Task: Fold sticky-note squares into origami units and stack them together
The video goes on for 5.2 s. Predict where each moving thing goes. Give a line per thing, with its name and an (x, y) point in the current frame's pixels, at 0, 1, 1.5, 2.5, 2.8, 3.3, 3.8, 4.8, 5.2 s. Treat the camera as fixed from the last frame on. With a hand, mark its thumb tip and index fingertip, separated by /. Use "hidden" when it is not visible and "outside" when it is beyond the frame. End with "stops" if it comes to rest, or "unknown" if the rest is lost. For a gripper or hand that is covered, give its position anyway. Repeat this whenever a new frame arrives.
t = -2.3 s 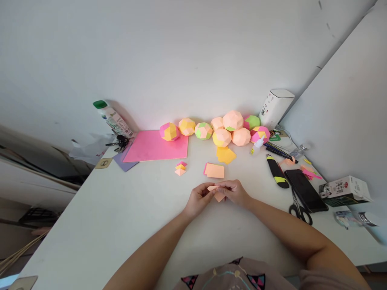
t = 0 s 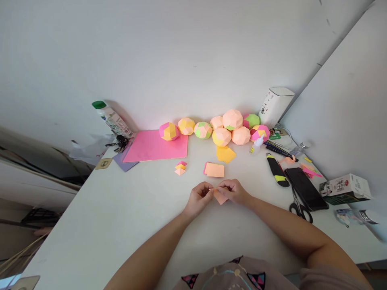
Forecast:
peach sticky note: (220, 195) (215, 191) (215, 189) (211, 190) (211, 192) (215, 192) (216, 189) stops
left hand: (213, 189)/(212, 192) (208, 185)/(207, 189) (210, 184)/(207, 182) (209, 183)/(203, 178) (209, 184)/(206, 179) (211, 187)/(212, 184) (214, 193)/(219, 185) (214, 189)/(217, 185) (214, 189)/(218, 186)
right hand: (219, 189)/(219, 193) (219, 187)/(222, 189) (221, 184)/(221, 187) (217, 191)/(217, 191) (217, 191)/(216, 192) (217, 190)/(214, 183) (216, 190)/(222, 192) (218, 189)/(222, 191) (219, 188)/(218, 186)

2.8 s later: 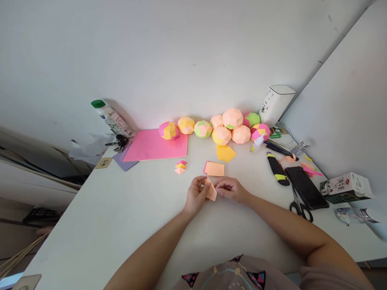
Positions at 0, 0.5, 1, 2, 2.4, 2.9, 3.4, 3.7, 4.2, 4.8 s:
left hand: (209, 183)/(206, 179) (211, 186)/(212, 184) (215, 192)/(219, 184) (214, 188)/(217, 184) (214, 188)/(219, 185) (214, 189)/(219, 188) stops
right hand: (218, 190)/(217, 191) (217, 189)/(214, 182) (217, 190)/(222, 191) (218, 188)/(222, 190) (219, 187)/(218, 185) (219, 186)/(220, 186) (220, 186)/(221, 186) (220, 185)/(222, 186) (221, 184)/(219, 184) (218, 187)/(216, 189)

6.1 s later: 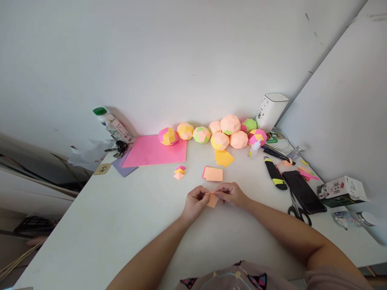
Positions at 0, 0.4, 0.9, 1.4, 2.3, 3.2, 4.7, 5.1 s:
peach sticky note: (212, 199) (211, 198) (213, 201) (213, 201) (211, 198) (210, 196) (209, 189) (214, 194)
left hand: (210, 193)/(208, 197) (205, 191)/(204, 194) (213, 196)/(212, 199) (210, 194)/(210, 197) (208, 191)/(207, 195) (205, 186)/(209, 189) (210, 191)/(207, 179) (213, 193)/(212, 189)
right hand: (216, 194)/(215, 195) (217, 192)/(216, 194) (215, 196)/(216, 196) (215, 195)/(216, 195) (217, 190)/(218, 193) (218, 190)/(218, 188) (214, 195)/(215, 195) (218, 190)/(221, 193)

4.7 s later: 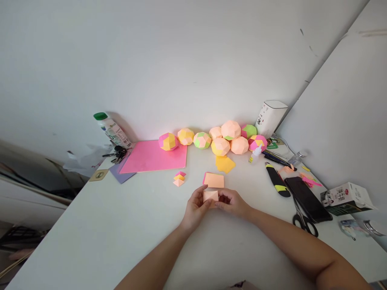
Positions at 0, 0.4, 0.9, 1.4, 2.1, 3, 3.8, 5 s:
left hand: (211, 198)/(207, 186) (215, 201)/(213, 196) (210, 196)/(208, 203) (209, 195)/(210, 207) (214, 198)/(217, 207) (214, 200)/(214, 204) (215, 199)/(215, 207) (215, 200)/(212, 209)
right hand: (216, 203)/(216, 202) (219, 197)/(222, 201) (221, 197)/(224, 198) (219, 203)/(216, 205) (217, 203)/(218, 205) (218, 199)/(217, 203) stops

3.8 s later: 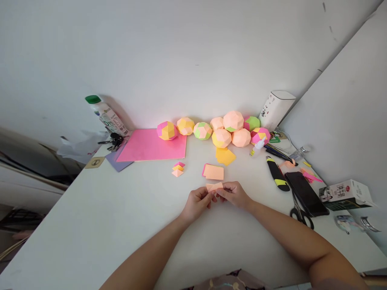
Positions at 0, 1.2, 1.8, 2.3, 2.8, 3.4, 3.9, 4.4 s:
left hand: (215, 191)/(214, 199) (215, 192)/(211, 201) (215, 194)/(210, 203) (213, 190)/(208, 199) (214, 196)/(211, 202) (212, 191)/(205, 192) (210, 188)/(208, 189) (211, 188)/(213, 187)
right hand: (218, 190)/(216, 196) (219, 190)/(217, 196) (220, 196)/(218, 197) (221, 188)/(222, 189) (219, 195)/(218, 197) (220, 193)/(222, 195) (224, 189)/(222, 187) (221, 192)/(217, 185)

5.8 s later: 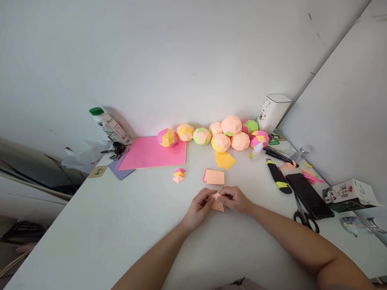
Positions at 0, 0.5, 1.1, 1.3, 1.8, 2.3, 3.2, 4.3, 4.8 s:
left hand: (214, 198)/(218, 192) (216, 199)/(220, 191) (217, 200)/(222, 194) (217, 200)/(222, 197) (215, 199)/(217, 196) (216, 199)/(215, 191) (214, 197)/(214, 193) (209, 194)/(208, 198) (213, 198)/(213, 200)
right hand: (218, 198)/(222, 202) (219, 197)/(221, 199) (219, 196)/(219, 194) (220, 196)/(220, 195) (220, 195)/(221, 197) (219, 195)/(216, 196) (218, 197)/(214, 197) (219, 197)/(217, 199) (218, 198)/(216, 201)

